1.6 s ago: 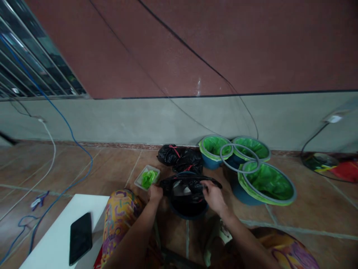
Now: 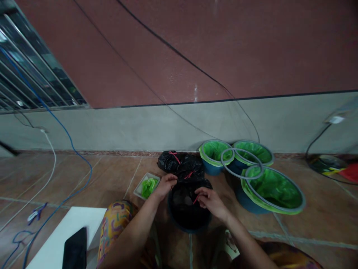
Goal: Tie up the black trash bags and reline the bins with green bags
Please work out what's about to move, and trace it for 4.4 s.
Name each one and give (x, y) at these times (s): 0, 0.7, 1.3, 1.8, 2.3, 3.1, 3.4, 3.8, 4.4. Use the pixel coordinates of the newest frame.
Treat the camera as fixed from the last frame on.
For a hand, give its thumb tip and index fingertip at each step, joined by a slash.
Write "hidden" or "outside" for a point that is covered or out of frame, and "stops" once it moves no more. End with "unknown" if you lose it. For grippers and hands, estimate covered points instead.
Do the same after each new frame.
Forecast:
black trash bag with red drawstring: (187, 203) (189, 201) (190, 203) (191, 203) (194, 204) (192, 204) (194, 206) (194, 206) (191, 207)
left hand: (177, 182)/(177, 180) (179, 181)/(182, 181) (185, 183)/(188, 181) (186, 199)/(191, 182) unknown
right hand: (197, 197)/(195, 194) (202, 188)/(200, 186) (196, 190)/(194, 181) (196, 182)/(194, 191) (206, 176)/(206, 184) (203, 181)/(203, 179) (197, 183)/(195, 180) (196, 181)/(194, 177) (196, 200)/(195, 205)

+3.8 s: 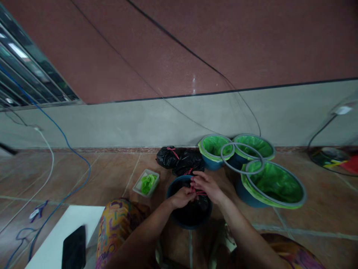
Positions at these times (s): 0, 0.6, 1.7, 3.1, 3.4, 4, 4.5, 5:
left hand: (198, 194)/(198, 202) (192, 191)/(193, 192) (188, 192)/(190, 194) (195, 191)/(194, 189) (193, 187)/(195, 189) (190, 186)/(194, 188) (191, 189)/(195, 191) (187, 190)/(190, 188)
right hand: (195, 179)/(192, 175) (195, 198)/(193, 204) (194, 191)/(194, 197) (199, 183)/(196, 185) (198, 181)/(195, 172) (195, 189)/(191, 181) (196, 190)/(191, 189) (191, 190)/(190, 191)

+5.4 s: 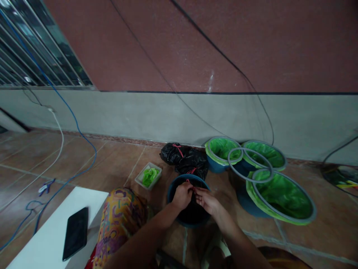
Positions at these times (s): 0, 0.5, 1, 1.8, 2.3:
left hand: (191, 191)/(195, 192) (191, 191)/(195, 192) (186, 195)/(190, 195) (181, 200)/(184, 198) (185, 207)/(187, 197)

